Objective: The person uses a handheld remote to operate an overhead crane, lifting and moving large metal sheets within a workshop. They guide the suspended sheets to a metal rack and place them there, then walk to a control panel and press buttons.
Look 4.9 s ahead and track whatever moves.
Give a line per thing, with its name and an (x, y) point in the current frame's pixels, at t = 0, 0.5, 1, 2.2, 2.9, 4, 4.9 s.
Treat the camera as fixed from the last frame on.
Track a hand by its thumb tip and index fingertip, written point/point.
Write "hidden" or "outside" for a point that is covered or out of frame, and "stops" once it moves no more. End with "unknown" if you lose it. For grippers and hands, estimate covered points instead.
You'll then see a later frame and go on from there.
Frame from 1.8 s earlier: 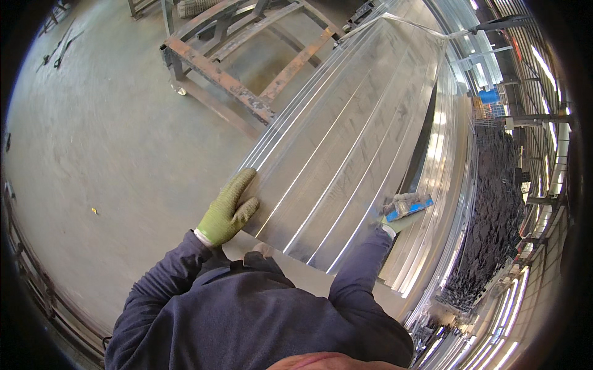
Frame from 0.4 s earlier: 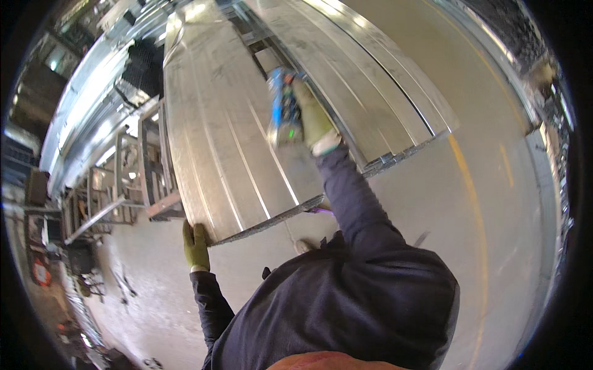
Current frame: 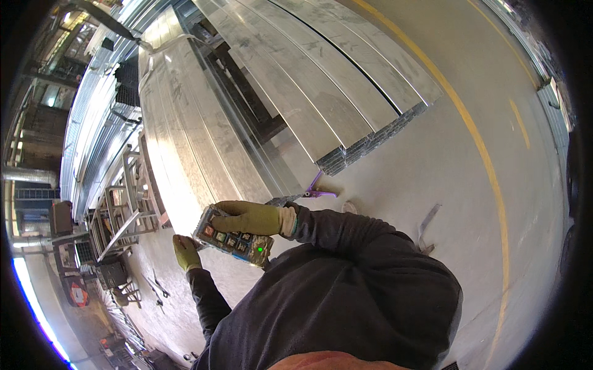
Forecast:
blue crane remote control: (233, 237) (200, 219) (195, 169) (197, 176) stops
long flat bundle of galvanized metal tubes: (195, 129) (189, 137) (250, 80) stops
white and gray lifting sling: (158, 46) (158, 46) (158, 46) (158, 46) (168, 51) (189, 52) (172, 126)
metal crane hook: hidden hidden hidden (90, 53) (106, 26) hidden (89, 44)
left hand: (181, 236)/(184, 241) (188, 244)/(185, 236) (182, 280)/(180, 275) (136, 170)/(136, 161) (98, 57)/(93, 46) (156, 84)/(153, 80) (141, 161)/(146, 159)
right hand: (212, 223)/(207, 220) (189, 208)/(195, 188) (198, 160)/(206, 137) (118, 88)/(120, 57) (112, 7)/outside (113, 50)/(117, 44) (186, 38)/(191, 27)

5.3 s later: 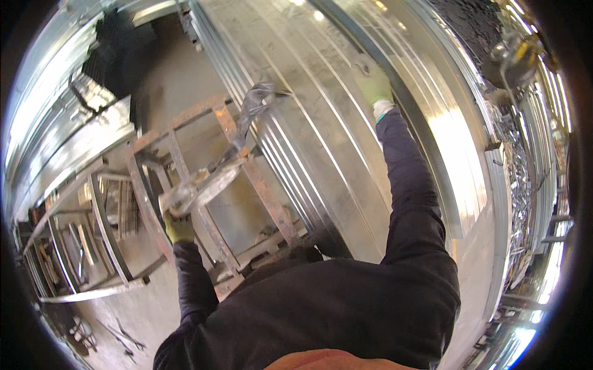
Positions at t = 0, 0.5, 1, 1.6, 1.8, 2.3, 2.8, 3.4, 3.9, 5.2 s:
white and gray lifting sling: (208, 176) (226, 214) (225, 296) (153, 329) (201, 319) (259, 300) (237, 358) (199, 352) (185, 323) (217, 317)
left hand: (166, 209)/(169, 202) (217, 232)/(211, 219) (198, 317)/(201, 313) (200, 318)/(208, 309) (266, 319)/(275, 310) (272, 356)/(285, 350) (198, 355)/(211, 362) (184, 368)/(195, 367) (178, 346)/(182, 344) (252, 331)/(247, 326)
right hand: (352, 67)/(359, 58) (253, 206)/(242, 183) (219, 289)/(214, 285) (166, 369)/(160, 361) (227, 359)/(214, 349) (287, 255)/(279, 261) (232, 317)/(232, 321) (195, 363)/(195, 355) (291, 357)/(294, 348) (436, 280)/(444, 264)

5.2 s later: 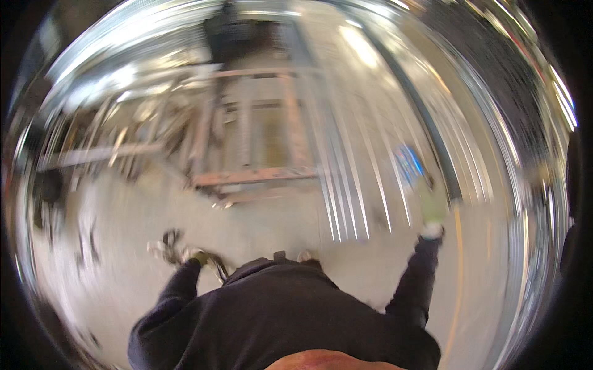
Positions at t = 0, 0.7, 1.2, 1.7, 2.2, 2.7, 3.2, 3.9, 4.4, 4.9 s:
blue crane remote control: (409, 164) (409, 167) (411, 153) (424, 146) hidden hidden hidden hidden hidden hidden
left hand: (212, 262)/(211, 257) (257, 315)/(259, 320) (223, 280)/(226, 281) (235, 341)/(240, 343) (188, 302)/(195, 303) (201, 321)/(211, 325) (102, 284)/(108, 284) (102, 277)/(108, 280) (75, 266)/(77, 267) (67, 250)/(72, 254)
right hand: (419, 180)/(427, 168) (406, 161)/(405, 154) (408, 160)/(419, 144) (416, 143)/(424, 132) (290, 89)/(296, 76) (122, 182)/(121, 175) (100, 220)/(104, 216) (32, 178)/(28, 177) unknown

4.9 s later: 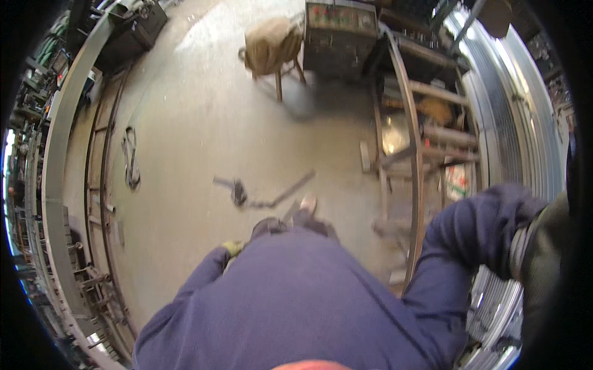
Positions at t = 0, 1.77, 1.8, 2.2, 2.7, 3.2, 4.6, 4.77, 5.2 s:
left hand: (244, 245)/(241, 247) (340, 41)/(337, 38) (342, 41)/(339, 38) (347, 39)/(341, 36) (343, 37)/(338, 36) (344, 35)/(339, 34) (345, 34)/(339, 34) (347, 34)/(343, 35) (261, 53)/(260, 58)

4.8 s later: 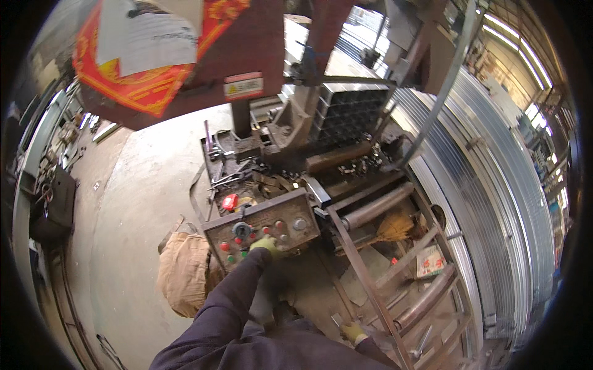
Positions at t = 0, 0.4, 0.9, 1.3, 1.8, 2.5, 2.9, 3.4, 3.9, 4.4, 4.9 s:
thick banded bundle of square steel tubes: (347, 97) (347, 97) (347, 97) (347, 97) (347, 97) (347, 97) (347, 97) (347, 97) (347, 97) (347, 97) (264, 29)
left hand: (283, 251)/(276, 244) (198, 328)/(198, 323) outside (155, 364)/(154, 361) (108, 287)/(111, 291) (106, 177)/(107, 183) (120, 157)/(120, 164) (157, 89)/(157, 93) (193, 44)/(192, 45) (229, 21)/(229, 20) (232, 25)/(233, 26)
right hand: (339, 326)/(337, 328) (288, 314)/(288, 314) (181, 308)/(186, 304) (146, 287)/(154, 287) (141, 232)/(147, 235) (160, 196)/(161, 199) (175, 115)/(180, 118) (210, 95)/(214, 100) (258, 50)/(264, 58) (269, 38)/(273, 48) (270, 37)/(266, 47)

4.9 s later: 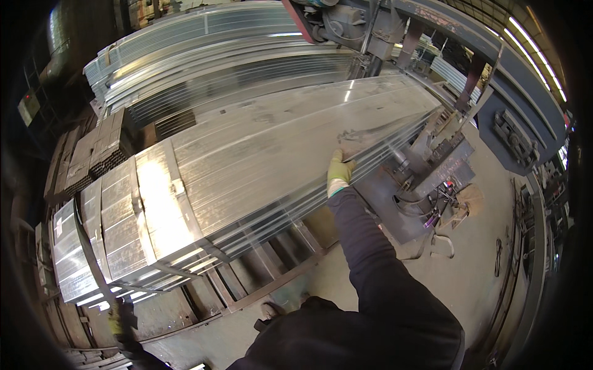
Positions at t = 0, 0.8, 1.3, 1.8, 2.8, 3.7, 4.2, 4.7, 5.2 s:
thick banded bundle of square steel tubes: (255, 176) (295, 147) (312, 140) (307, 152) (320, 146) (295, 142) (294, 139) (282, 139) (258, 137)
steel frame rail cart: (269, 264) (269, 264) (269, 264) (269, 264) (306, 235) (308, 235) (308, 231) (309, 231) (335, 220)
dark webbing strap: (91, 254) (87, 247) (85, 244) (105, 239) (135, 216) (123, 221) (122, 221) (126, 217) (121, 208)
left hand: (120, 301)/(119, 299) (136, 281)/(127, 276) (141, 256)/(132, 251) (143, 275)/(147, 267) (196, 253)/(202, 272) (195, 264)/(206, 284) (199, 270)/(201, 285) (210, 266)/(214, 278) (222, 270)/(225, 285)
right hand: (338, 150)/(355, 161) (351, 144)/(363, 154) (355, 142)/(371, 150) (388, 141)/(387, 145) (351, 217)/(362, 211) (355, 216)/(367, 209) (356, 216)/(367, 207) (353, 209)/(370, 203) (312, 187)/(327, 182)

